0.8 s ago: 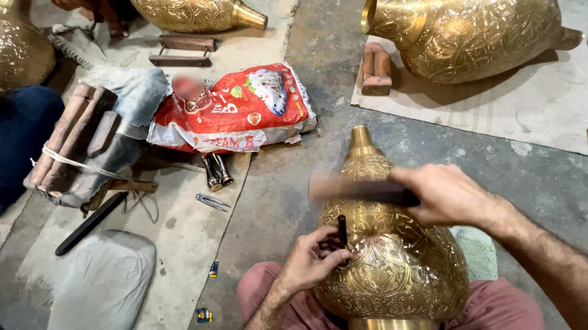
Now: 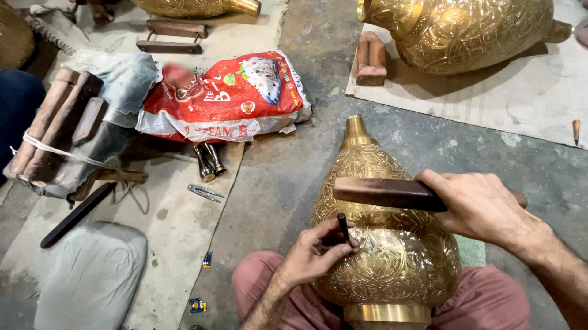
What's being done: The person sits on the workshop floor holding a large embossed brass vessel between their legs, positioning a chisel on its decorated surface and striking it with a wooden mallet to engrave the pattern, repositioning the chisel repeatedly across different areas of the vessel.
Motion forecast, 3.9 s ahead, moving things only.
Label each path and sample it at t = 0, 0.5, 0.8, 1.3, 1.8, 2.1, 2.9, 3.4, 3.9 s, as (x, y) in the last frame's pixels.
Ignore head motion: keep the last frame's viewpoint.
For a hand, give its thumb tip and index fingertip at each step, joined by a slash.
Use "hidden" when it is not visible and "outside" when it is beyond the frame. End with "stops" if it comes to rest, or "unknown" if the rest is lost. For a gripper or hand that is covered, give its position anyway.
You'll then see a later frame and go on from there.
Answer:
dark wooden mallet bar: (418, 195) (403, 187) (411, 188) (398, 175) (399, 168) (392, 178) (401, 194) (527, 248) (529, 246)
small black metal chisel: (345, 230) (320, 215) (340, 229) (348, 233) (350, 232) (350, 232) (334, 225) (311, 223) (339, 205)
left hand: (347, 248)/(350, 226) (327, 233)/(326, 211) (345, 248)/(348, 228) (349, 252)/(352, 238) (350, 251)/(354, 236) (350, 250)/(353, 238) (339, 241)/(340, 226) (322, 239)/(317, 219) (350, 226)/(345, 209)
right hand: (427, 204)/(424, 185) (409, 206)/(408, 183) (414, 212)/(417, 183) (405, 206)/(408, 189) (407, 196)/(405, 181) (412, 195)/(409, 180) (426, 207)/(416, 188) (436, 248)/(458, 233) (427, 255)/(430, 239)

